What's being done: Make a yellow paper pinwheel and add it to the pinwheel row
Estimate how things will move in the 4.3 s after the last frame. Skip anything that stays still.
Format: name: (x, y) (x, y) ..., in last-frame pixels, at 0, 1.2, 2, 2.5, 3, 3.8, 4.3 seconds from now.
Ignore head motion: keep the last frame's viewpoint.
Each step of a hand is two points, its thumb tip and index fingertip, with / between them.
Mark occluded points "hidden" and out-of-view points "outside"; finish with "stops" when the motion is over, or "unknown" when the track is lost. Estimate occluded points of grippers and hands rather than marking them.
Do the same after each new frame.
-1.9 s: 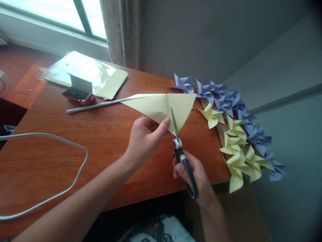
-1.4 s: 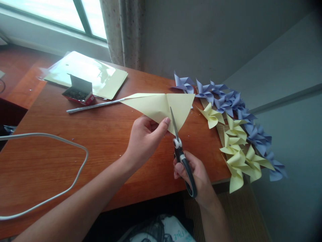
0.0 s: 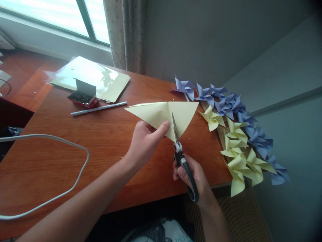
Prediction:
left hand: (172, 123)/(171, 126) (175, 127)/(175, 129) (176, 126)/(175, 129) (176, 126)/(175, 127) (176, 126)/(176, 125) (179, 129)/(179, 127) (179, 129)/(180, 127)

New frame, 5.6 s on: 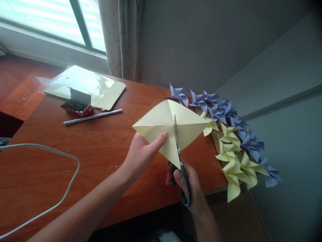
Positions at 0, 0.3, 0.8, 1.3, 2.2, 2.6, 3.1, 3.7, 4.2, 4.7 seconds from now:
creased yellow paper square: (170, 126) (169, 125) (169, 125) (169, 124) (158, 129) (161, 130) (176, 158) (177, 128) (154, 110) (151, 111)
black and white scissors: (180, 161) (179, 165) (179, 165) (179, 166) (178, 167) (202, 153) (212, 141) (218, 137) (197, 148) (181, 167)
left hand: (169, 132)/(169, 126) (168, 131)/(169, 126) (169, 131)/(170, 128) (169, 132)/(169, 128) (156, 122)/(156, 124) (156, 123)/(155, 121) (175, 151)/(177, 146) (184, 153)/(186, 141) (168, 130)/(164, 138) (168, 130)/(165, 139)
right hand: (173, 170)/(170, 171) (172, 169)/(170, 171) (172, 169)/(170, 171) (170, 169)/(170, 170) (178, 190)/(174, 180) (208, 170)/(193, 168) (199, 153)/(198, 148) (198, 139)/(199, 136) (198, 159)/(186, 160) (185, 184)/(176, 182)

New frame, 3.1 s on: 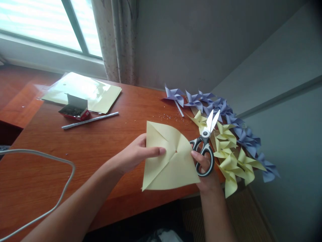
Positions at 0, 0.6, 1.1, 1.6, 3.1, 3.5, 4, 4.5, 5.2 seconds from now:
creased yellow paper square: (170, 157) (171, 128) (147, 111) (145, 113) (147, 115) (146, 114) (146, 113) (145, 114) (133, 109)
black and white scissors: (205, 138) (210, 135) (190, 146) (175, 165) (173, 158) (173, 158) (173, 158) (173, 158) (177, 153)
left hand: (167, 149)/(171, 144) (177, 151)/(180, 140) (161, 130)/(158, 137) (161, 130)/(159, 138) (165, 133)/(161, 142) (164, 133)/(161, 143) (166, 134)/(162, 144) (166, 134)/(161, 143) (154, 125)/(153, 126)
right hand: (193, 151)/(192, 146) (191, 137)/(192, 135) (191, 156)/(181, 158) (178, 180)/(172, 180) (177, 174)/(170, 174) (176, 175)/(170, 175) (178, 175)/(170, 174) (177, 176)/(170, 176) (180, 170)/(169, 172)

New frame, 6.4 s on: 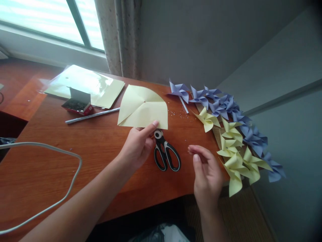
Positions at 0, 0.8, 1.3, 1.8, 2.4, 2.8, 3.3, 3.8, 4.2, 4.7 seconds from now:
creased yellow paper square: (143, 108) (139, 101) (143, 104) (152, 108) stops
black and white scissors: (160, 140) (181, 148) (183, 161) stops
left hand: (162, 123)/(161, 125) (163, 124)/(165, 118) (165, 126)/(165, 130) (171, 131)/(168, 138) stops
right hand: (191, 157)/(190, 151) (173, 170)/(168, 165) (192, 183)/(177, 184) (193, 183)/(178, 183) (188, 184)/(176, 182) (188, 183)/(176, 182) (187, 182)/(177, 182) (188, 182)/(178, 182) (188, 179)/(179, 183) (186, 179)/(178, 183)

